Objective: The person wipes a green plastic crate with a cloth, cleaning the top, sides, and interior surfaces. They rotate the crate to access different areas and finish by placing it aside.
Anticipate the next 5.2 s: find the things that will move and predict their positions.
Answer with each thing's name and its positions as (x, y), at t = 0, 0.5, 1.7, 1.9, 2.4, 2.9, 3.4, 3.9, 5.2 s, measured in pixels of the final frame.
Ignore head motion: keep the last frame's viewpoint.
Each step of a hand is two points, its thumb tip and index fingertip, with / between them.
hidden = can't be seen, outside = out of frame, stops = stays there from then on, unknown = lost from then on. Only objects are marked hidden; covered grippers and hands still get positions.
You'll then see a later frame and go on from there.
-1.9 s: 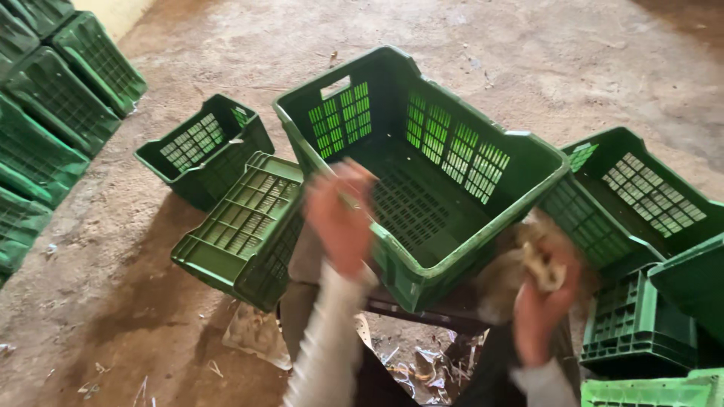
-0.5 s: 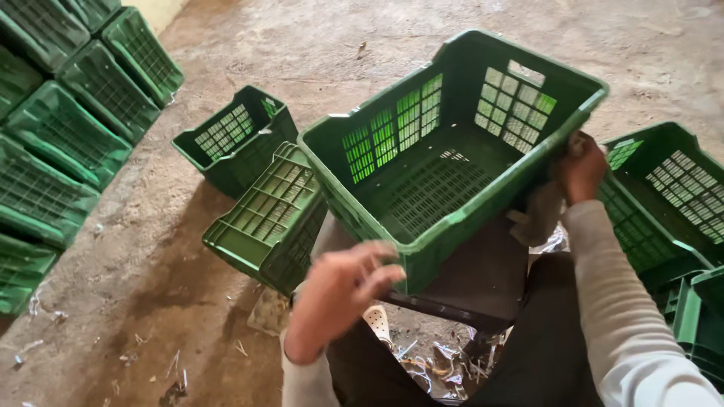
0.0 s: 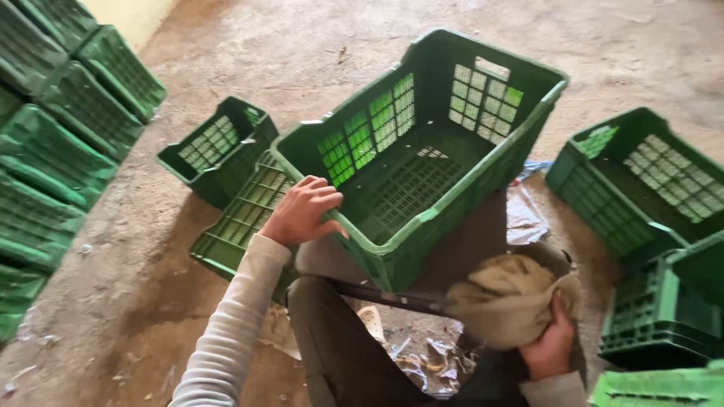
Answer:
green plastic crate: (416, 156) (403, 162) (395, 130) (394, 140) (405, 140) (404, 136) (409, 142) (411, 142) (413, 151)
beige cloth rag: (509, 300) (555, 270) (485, 153) (458, 205) (454, 209) (427, 231) (395, 195) (398, 234) (320, 208)
left hand: (345, 236)/(333, 207) (442, 153)/(390, 153) (455, 86)/(410, 106) (462, 94)/(414, 109) (472, 120)/(424, 127) (473, 131)/(425, 138) (477, 125)/(432, 135) (482, 127)/(433, 140) (478, 113)/(431, 121)
right hand: (558, 292)/(536, 274) (613, 276)/(609, 236) (453, 157)/(473, 131) (446, 217)/(435, 193) (435, 201)/(432, 185) (410, 243)/(415, 220) (370, 212)/(376, 192) (386, 248)/(378, 220) (349, 248)/(339, 227)

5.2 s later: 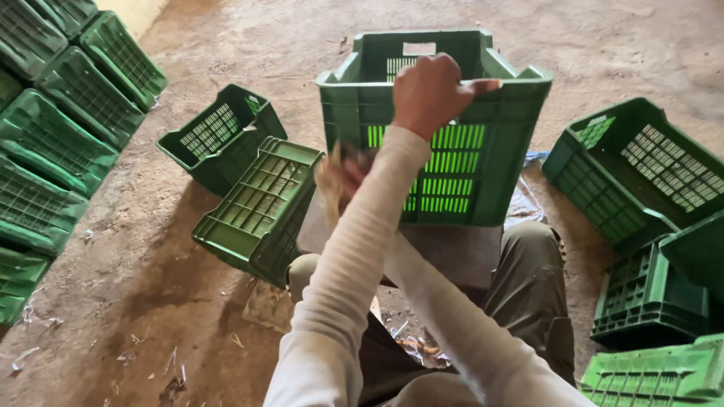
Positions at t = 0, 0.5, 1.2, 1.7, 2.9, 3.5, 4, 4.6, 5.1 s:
green plastic crate: (430, 124) (438, 107) (429, 115) (431, 124) (426, 111) (392, 121) (233, 144) (201, 148) (198, 155)
beige cloth rag: (335, 181) (483, 172) (489, 220) (477, 189) (431, 249) (454, 259) (376, 245) (431, 290) (437, 285)
left hand: (497, 86)/(449, 95) (496, 54)/(452, 75) (505, 95)/(454, 100) (501, 111)/(453, 108) (493, 121)/(447, 119) (440, 107)/(390, 115) (243, 98)/(220, 130) (249, 192)/(229, 175) (322, 246)/(316, 232)
right hand: (361, 221)/(353, 201) (488, 140)/(518, 111) (519, 205)/(523, 184) (476, 200)/(487, 192) (424, 280)/(410, 260) (452, 249)/(465, 237) (383, 240)/(378, 228) (451, 291)/(447, 282) (459, 280)/(457, 271)

